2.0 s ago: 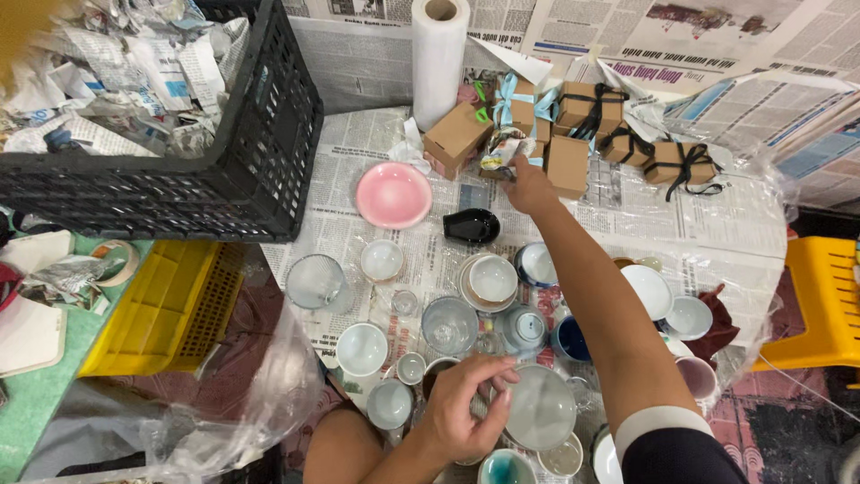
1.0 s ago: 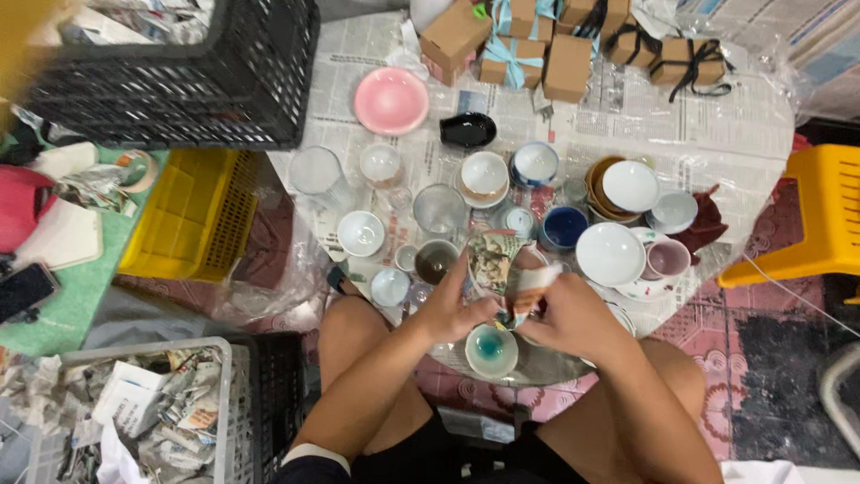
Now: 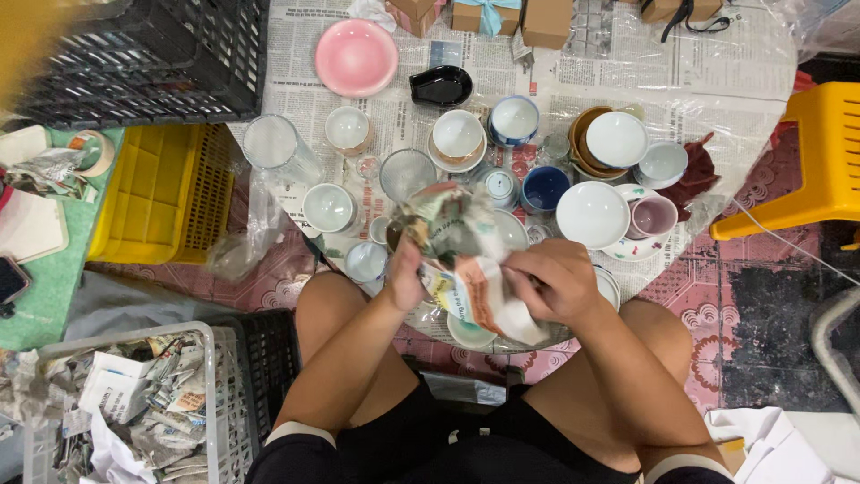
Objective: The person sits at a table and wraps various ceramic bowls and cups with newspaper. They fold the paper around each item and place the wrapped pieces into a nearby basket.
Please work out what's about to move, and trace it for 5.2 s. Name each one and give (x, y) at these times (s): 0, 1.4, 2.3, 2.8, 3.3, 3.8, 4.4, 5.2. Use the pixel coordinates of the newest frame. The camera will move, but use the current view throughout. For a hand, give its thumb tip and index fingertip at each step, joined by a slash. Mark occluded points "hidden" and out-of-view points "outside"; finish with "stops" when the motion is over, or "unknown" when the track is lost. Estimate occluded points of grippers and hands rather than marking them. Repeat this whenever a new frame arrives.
printed newspaper sheet: (465, 258) (450, 257) (443, 242) (433, 224) (449, 207) (530, 277) (505, 286) (517, 244)
small tan ceramic cup with white interior: hidden hidden (549, 61) (537, 72) (542, 83) stops
left hand: (412, 247)/(445, 194) (390, 214)/(402, 212) (391, 183)/(400, 162) (377, 173)/(394, 155) (373, 171)/(378, 151) (408, 237)/(442, 181) (447, 211)/(447, 204) (458, 229)/(449, 202)
right hand: (505, 265)/(504, 260) (481, 312)/(491, 286) (548, 71)/(565, 65) (534, 94)/(542, 94) (568, 68)/(543, 55) (558, 235)/(550, 226) (575, 241)/(586, 248) (574, 245)/(568, 238)

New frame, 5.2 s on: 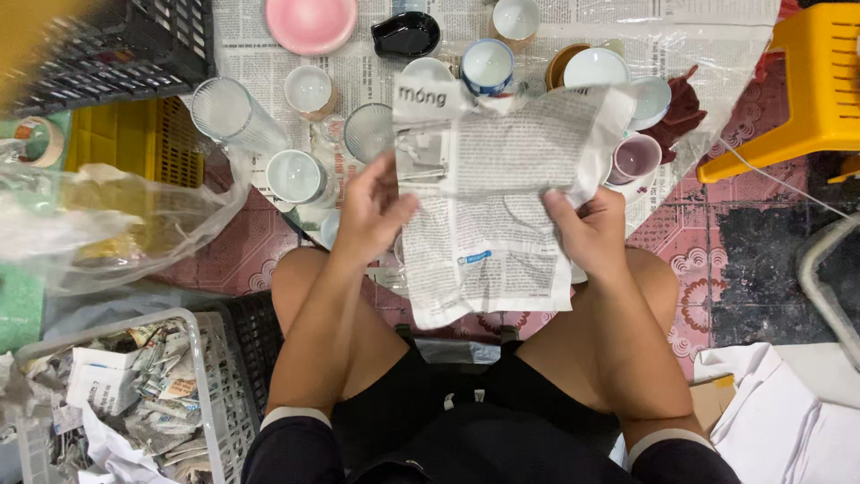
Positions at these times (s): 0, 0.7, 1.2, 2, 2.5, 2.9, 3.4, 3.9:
printed newspaper sheet: (490, 202) (482, 246) (484, 221) (483, 215) (487, 208) (485, 211) (473, 221) (474, 257)
left hand: (425, 190)/(414, 162) (421, 203)/(423, 197) (403, 203)/(425, 189) (413, 187)/(388, 144) (419, 192)/(426, 179) (417, 196)/(426, 208) (425, 202)/(428, 168) (461, 248)/(468, 213)
right hand: (552, 199)/(546, 192) (549, 202)/(539, 201) (569, 200)/(550, 190) (531, 211)/(534, 204) (554, 195)/(549, 182) (562, 202)/(548, 205) (541, 216)/(533, 211) (496, 261)/(493, 250)

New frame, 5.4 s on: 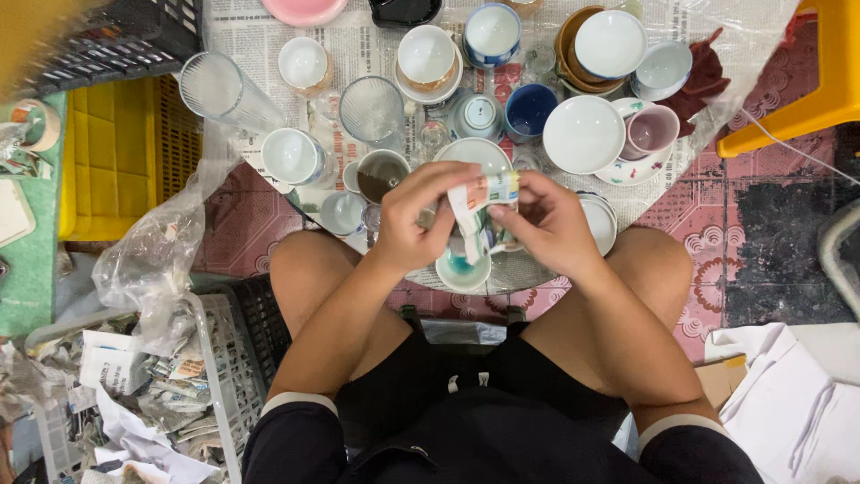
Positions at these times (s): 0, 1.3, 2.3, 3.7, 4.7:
printed newspaper sheet: (481, 208) (489, 204) (487, 206) (483, 222) (464, 208)
left hand: (449, 196)/(470, 174) (478, 218)/(481, 198) (474, 210)/(477, 183) (457, 217)/(482, 218) (450, 210)/(446, 200)
right hand: (495, 213)/(494, 189) (500, 215)/(515, 194) (497, 215)/(500, 187) (510, 218)/(498, 219) (474, 203)/(476, 196)

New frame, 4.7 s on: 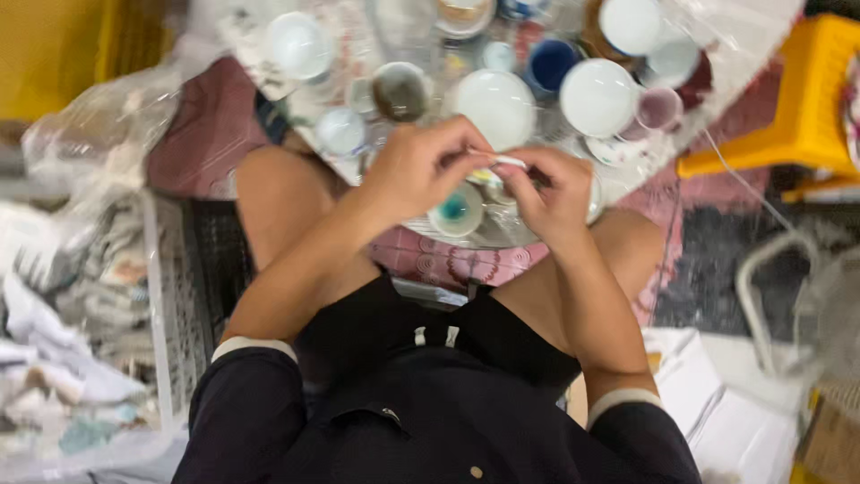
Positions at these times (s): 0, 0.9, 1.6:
printed newspaper sheet: (494, 165) (135, 295) hidden
left hand: (485, 162)/(481, 152) (146, 301)/(140, 305) (153, 284)/(150, 286)
right hand: (503, 165)/(506, 157) (344, 359)/(318, 347) (423, 318)/(405, 305)

